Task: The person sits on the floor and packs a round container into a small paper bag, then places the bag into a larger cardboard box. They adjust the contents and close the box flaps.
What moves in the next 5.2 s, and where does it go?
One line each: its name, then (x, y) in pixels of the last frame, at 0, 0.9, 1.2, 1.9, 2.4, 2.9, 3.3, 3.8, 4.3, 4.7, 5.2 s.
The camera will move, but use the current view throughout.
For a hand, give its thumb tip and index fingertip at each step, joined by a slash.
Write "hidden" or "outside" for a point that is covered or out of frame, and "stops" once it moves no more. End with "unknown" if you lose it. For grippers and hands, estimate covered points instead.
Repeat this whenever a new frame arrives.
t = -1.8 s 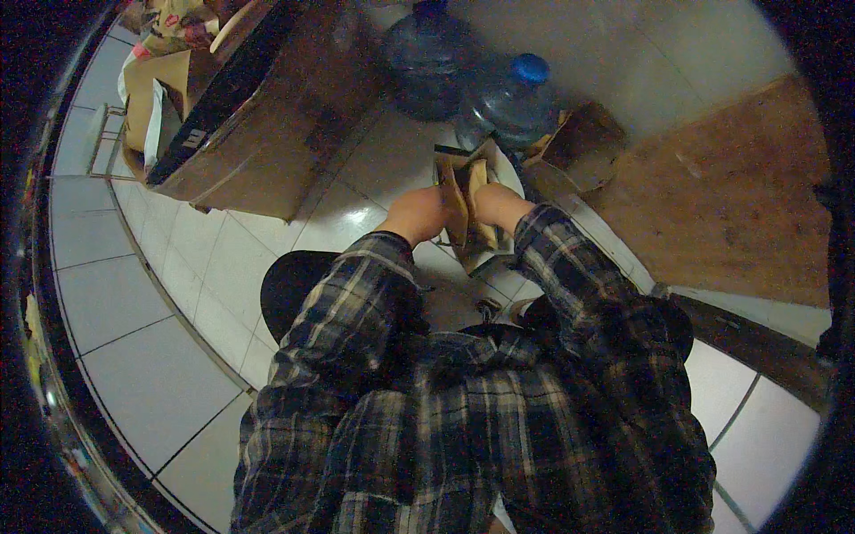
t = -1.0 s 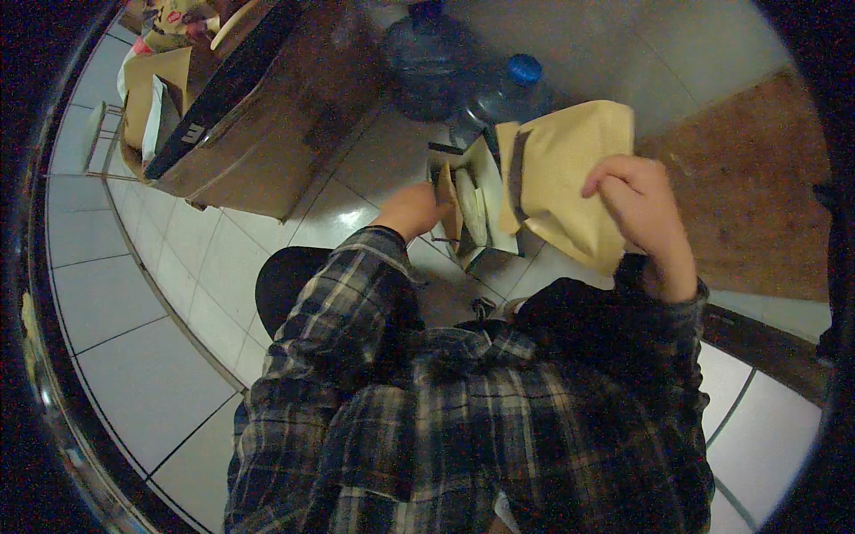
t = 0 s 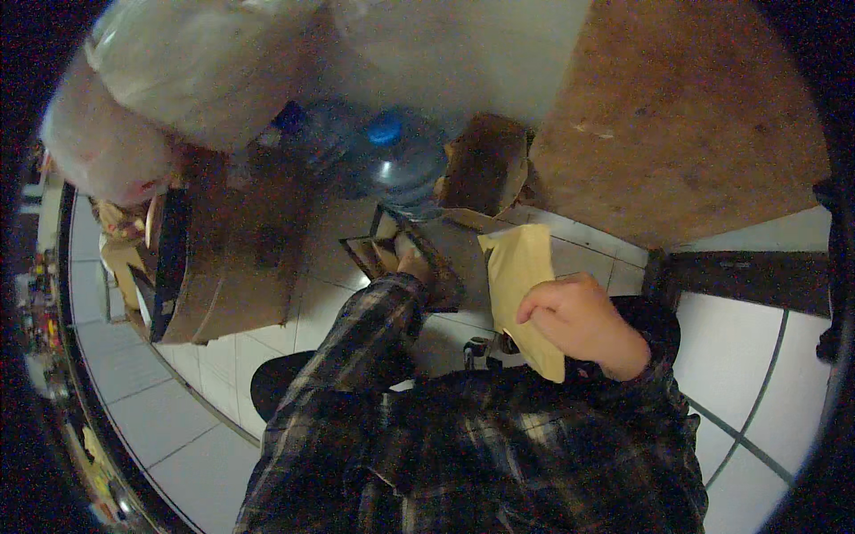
dark green coffee-print paper bag: (407, 264) (407, 264) (407, 264) (407, 264) (407, 264) (407, 264) (407, 264) (407, 264) (415, 275) (418, 276) (383, 280)
kraft paper pouch: (521, 291) (533, 270) (522, 279) (536, 247) (525, 245) (537, 236) (540, 243) (583, 228) (648, 211) (637, 204) (628, 200)
kraft paper pouch: (383, 256) (383, 256) (383, 256) (383, 256) (421, 273) (407, 296) (486, 333) (513, 309) (550, 222) (541, 226) (536, 230)
round green and white wrapped tea cake: (407, 248) (422, 269) (409, 303) (506, 284) (503, 285) (512, 276) (538, 278) (575, 267) (632, 231) (624, 222) (617, 222)
left hand: (434, 273)/(437, 269) (421, 284)/(429, 276) (365, 307)/(384, 292) (396, 235)/(400, 223) (407, 262)/(404, 258) (369, 261)/(372, 253) (485, 277)/(484, 271) (536, 255)/(539, 240) (458, 326)/(430, 312) (460, 328)/(460, 322) (396, 304)/(392, 297)
right hand: (534, 309)/(528, 314) (540, 274)/(528, 275) (505, 317)/(518, 288) (529, 309)/(543, 285) (517, 301)/(541, 289) (521, 292)/(549, 280) (521, 303)/(551, 293) (562, 283)/(583, 275) (619, 239)/(640, 250) (610, 239)/(628, 247) (607, 240)/(629, 244)

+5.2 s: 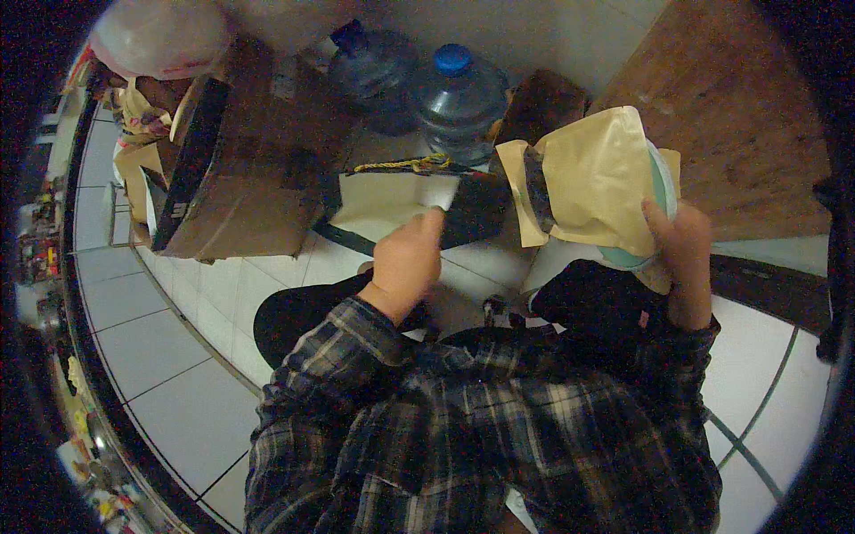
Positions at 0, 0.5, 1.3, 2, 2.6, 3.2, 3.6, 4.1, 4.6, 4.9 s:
dark green coffee-print paper bag: (421, 207) (419, 204) (427, 214) (402, 197) (281, 262) (266, 522) outside outside outside outside
kraft paper pouch: (671, 174) (674, 168) (671, 167) (667, 168) (653, 148) (668, 239) (659, 180) hidden hidden hidden
kraft paper pouch: (584, 183) (587, 181) (583, 183) (584, 182) (577, 187) (566, 202) (566, 159) (543, 181) (548, 177) (543, 171)
round green and white wrapped tea cake: (657, 194) (660, 186) (660, 185) (654, 185) (647, 164) (641, 228) (634, 174) (607, 184) (609, 180) (603, 176)
left hand: (430, 233)/(428, 225) (421, 230)/(421, 220) (467, 273)/(476, 256) (348, 202)/(344, 183) (219, 291)/(203, 276) outside outside outside outside outside
right hand: (649, 206)/(666, 216) (644, 202)/(662, 215) (646, 198)/(658, 207) (643, 200)/(659, 210) (637, 189)/(650, 190) (630, 171)/(647, 163) (624, 123)/(619, 106) (591, 135)/(601, 118) (591, 126)/(602, 108) (586, 120)/(595, 102)

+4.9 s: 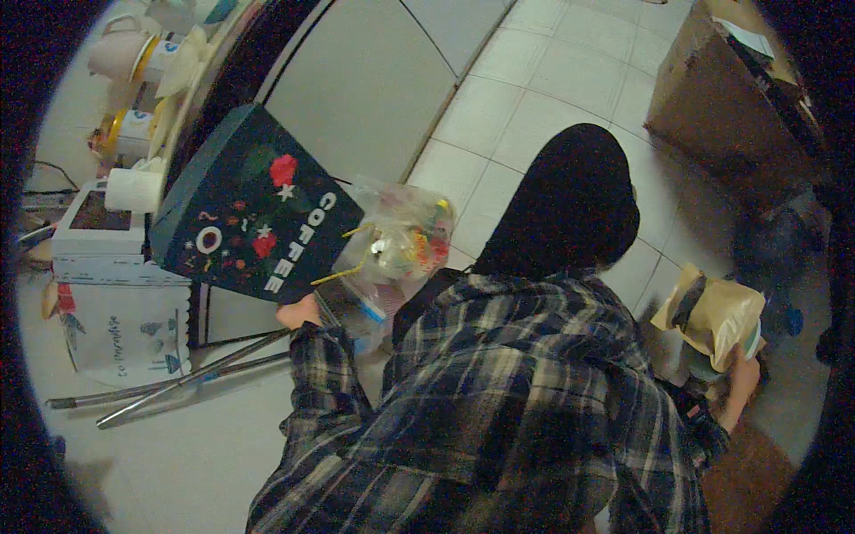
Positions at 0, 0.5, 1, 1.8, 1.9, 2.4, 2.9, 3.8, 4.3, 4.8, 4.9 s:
dark green coffee-print paper bag: (256, 207) (270, 214) (324, 94) (742, 192) (748, 193) (727, 243) (692, 274) stops
kraft paper pouch: hidden hidden hidden (751, 370) (755, 364) (715, 439) (733, 454) (770, 355) (748, 428) (645, 465) (648, 464)
kraft paper pouch: (712, 314) (712, 313) (708, 315) (717, 324) (721, 323) (704, 360) (725, 360) (768, 255) (765, 252) (750, 244) (748, 241)
round green and white wrapped tea cake: (701, 363) (702, 366) (700, 369) (747, 364) (753, 361) (730, 419) (751, 436) (763, 297) (758, 377) (750, 416) (757, 413)
left hand: (303, 288)/(296, 297) (296, 288)/(291, 294) (237, 187)/(243, 172) (706, 169)/(711, 170) (705, 189)/(712, 193) (673, 261)/(677, 263) (760, 263)/(761, 263) (781, 270)/(759, 298) (761, 219)/(759, 223) (760, 208)/(758, 218) (760, 205)/(758, 214)
right hand: (739, 343)/(744, 353) (738, 344)/(743, 361) (735, 347)/(735, 365) (742, 364)/(730, 385) (744, 366)/(734, 385) (719, 416)/(712, 429) (739, 423)/(726, 439) (730, 308)/(733, 335) (756, 401)/(736, 415) (740, 471)/(740, 454) (745, 475)/(747, 452)

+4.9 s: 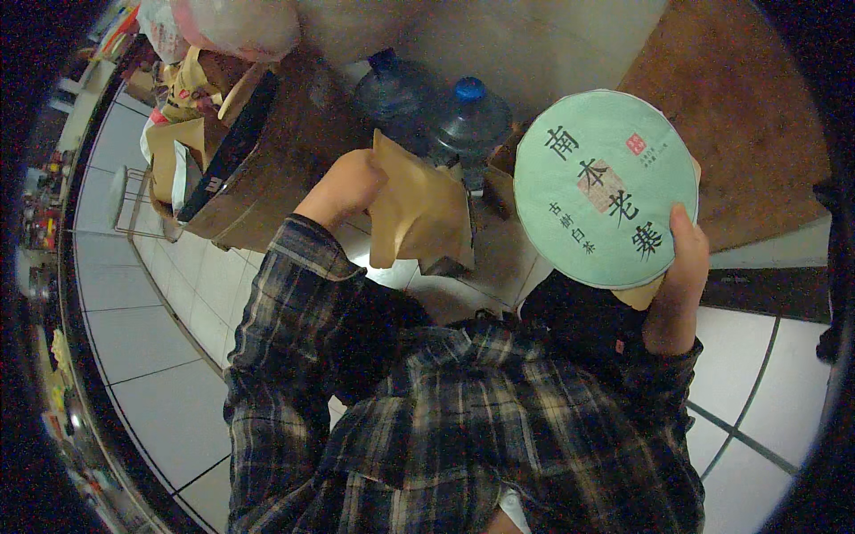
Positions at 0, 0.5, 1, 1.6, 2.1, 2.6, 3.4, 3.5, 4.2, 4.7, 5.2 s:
dark green coffee-print paper bag: (452, 264) (452, 264) (452, 264) (452, 264) (452, 264) (489, 213) (567, 217) (565, 216) (562, 214) (561, 240) (573, 282)
kraft paper pouch: (641, 294) (478, 234) (582, 257) (460, 200) (584, 194) (584, 194) (584, 194) (584, 194) (584, 194) hidden hidden
kraft paper pouch: (418, 207) (425, 208) (461, 270) (452, 223) (454, 205) (565, 186) stops
round green and white wrapped tea cake: (605, 190) (554, 160) (517, 197) (559, 187) (562, 188) (556, 189) (537, 195) (524, 199) (511, 201) (588, 198) (608, 200)
left hand: (379, 175)/(391, 171) (399, 189)/(397, 184) (461, 216)/(459, 214) (440, 220)/(431, 207) (471, 239)/(460, 225) (468, 210)/(436, 201) (522, 229)/(509, 214) (523, 229)/(509, 214) (515, 232)/(505, 218) (546, 195)/(516, 191) (568, 187)/(562, 167)
right hand: (675, 205)/(647, 193) (639, 154)/(602, 141) (577, 166)/(554, 175) (588, 179)/(586, 191) (587, 179)/(588, 186) (581, 178)/(581, 183) (539, 220)/(544, 223) (542, 239)/(541, 237) (513, 216)/(515, 220) (617, 229)/(615, 213) (642, 275)/(651, 225)

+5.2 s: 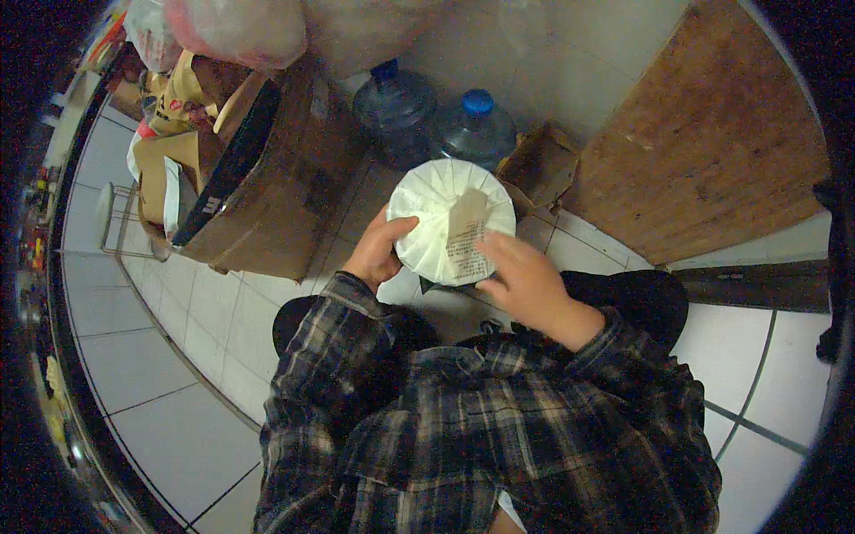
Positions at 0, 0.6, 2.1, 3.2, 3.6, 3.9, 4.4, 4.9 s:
dark green coffee-print paper bag: (434, 284) (434, 284) (434, 284) (441, 245) (446, 265) (454, 254) (456, 240) (456, 244)
kraft paper pouch: (454, 206) (454, 206) (454, 206) (454, 206) (454, 206) (454, 206) (454, 206) (457, 254)
round green and white wrapped tea cake: (452, 222) (468, 238) (478, 233) (497, 216) (460, 226) (446, 230) hidden hidden
left hand: (417, 218)/(425, 200) (439, 237)/(444, 209) (457, 235)/(425, 197) (432, 246)/(409, 235) (428, 251)/(421, 239) (431, 252)/(422, 239) (439, 256)/(428, 246) (434, 259)/(424, 249)
right hand: (488, 277)/(484, 236) (474, 249)/(476, 226) (491, 223)/(507, 198) (510, 204)/(532, 187) (464, 215)/(486, 199) (444, 218)/(462, 204) (441, 251)/(448, 249) (445, 234)/(451, 233)

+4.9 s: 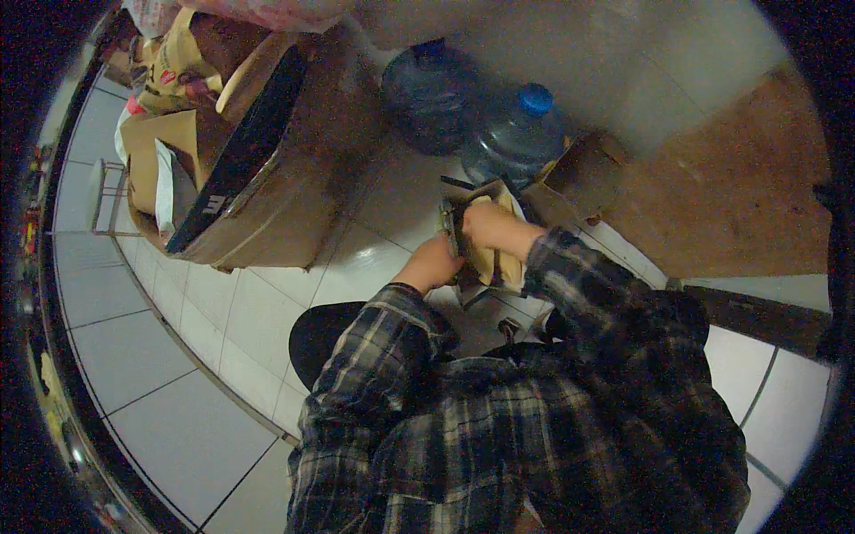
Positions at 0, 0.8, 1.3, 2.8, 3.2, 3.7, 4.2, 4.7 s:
dark green coffee-print paper bag: (484, 243) (475, 241) (485, 239) (484, 230) (482, 232) (480, 238) (508, 254) (522, 259)
kraft paper pouch: (509, 260) (493, 223) (494, 218) (494, 218) (494, 218) (502, 223) (521, 247) (530, 251)
kraft paper pouch: (484, 254) (472, 227) (472, 227) (472, 227) (472, 227) (479, 227) (502, 236) (515, 242)
left hand: (460, 257)/(448, 244) (445, 264)/(437, 241) (457, 260)/(437, 239) (457, 247)/(438, 238) (438, 228)/(430, 222) (443, 220)/(441, 215) (479, 205)/(484, 209) (475, 188)/(478, 188)
right hand: (470, 230)/(476, 228) (484, 224)/(488, 227) (478, 209)/(484, 210) (490, 275)/(491, 275) (528, 245)/(523, 255) (517, 225)/(514, 221) (513, 226)/(506, 210) (562, 312)/(549, 292)

